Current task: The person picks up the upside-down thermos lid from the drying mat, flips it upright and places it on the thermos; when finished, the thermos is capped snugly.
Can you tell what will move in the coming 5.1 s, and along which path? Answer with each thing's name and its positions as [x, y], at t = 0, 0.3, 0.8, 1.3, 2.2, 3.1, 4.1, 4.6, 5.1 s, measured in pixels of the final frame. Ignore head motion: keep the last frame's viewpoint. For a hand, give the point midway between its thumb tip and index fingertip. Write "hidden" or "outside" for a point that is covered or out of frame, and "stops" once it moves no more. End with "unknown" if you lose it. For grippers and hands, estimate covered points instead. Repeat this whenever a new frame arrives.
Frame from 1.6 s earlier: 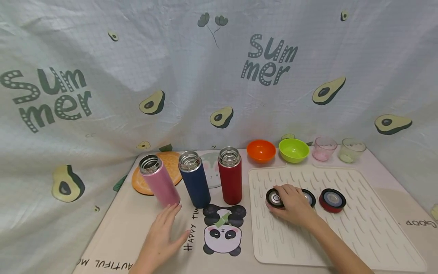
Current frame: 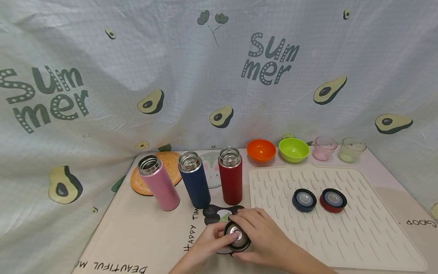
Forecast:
pink thermos lid with steel top: [237, 236] [234, 234] [227, 222] [237, 235] [207, 216] [145, 170] [144, 161] [147, 161] [148, 161]
left hand: [235, 230] [232, 226] [224, 220] [234, 233] [142, 183] [148, 176] stops
right hand: [228, 235] [229, 235] [234, 224] [230, 232] [201, 215] [141, 169] [138, 159] [142, 160] [143, 158]

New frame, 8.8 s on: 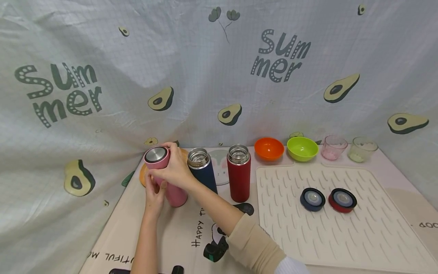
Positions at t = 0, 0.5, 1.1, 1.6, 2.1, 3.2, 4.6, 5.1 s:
right hand: [153, 158] [152, 155] [151, 153] [149, 151] [148, 151] [153, 153] stops

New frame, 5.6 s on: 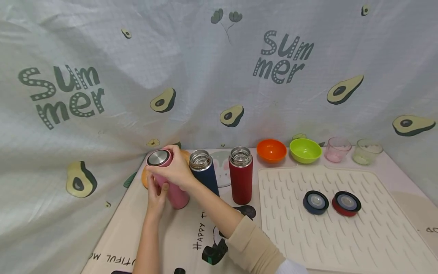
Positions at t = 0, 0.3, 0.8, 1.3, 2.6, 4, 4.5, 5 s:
left hand: [160, 173] [158, 173] [156, 172] [158, 174] [158, 175] [154, 174] [153, 184] [162, 206]
right hand: [153, 157] [153, 158] [152, 160] [152, 157] [151, 158] [233, 188] [292, 187] [308, 195]

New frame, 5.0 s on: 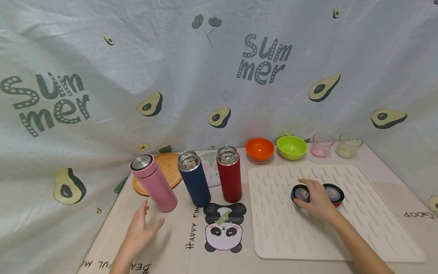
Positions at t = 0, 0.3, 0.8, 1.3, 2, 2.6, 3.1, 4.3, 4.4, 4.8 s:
navy blue thermos lid: [302, 196] [301, 195] [280, 196] [240, 214] [228, 208] [234, 214] [231, 208] [186, 160] [186, 158] [183, 157]
left hand: [153, 209] [164, 217] [198, 213] [234, 209] [229, 208] [235, 215] [220, 203] [190, 173] stops
right hand: [294, 190] [295, 192] [275, 195] [235, 212] [233, 211] [231, 211] [227, 206] [183, 158] [182, 156] [179, 154]

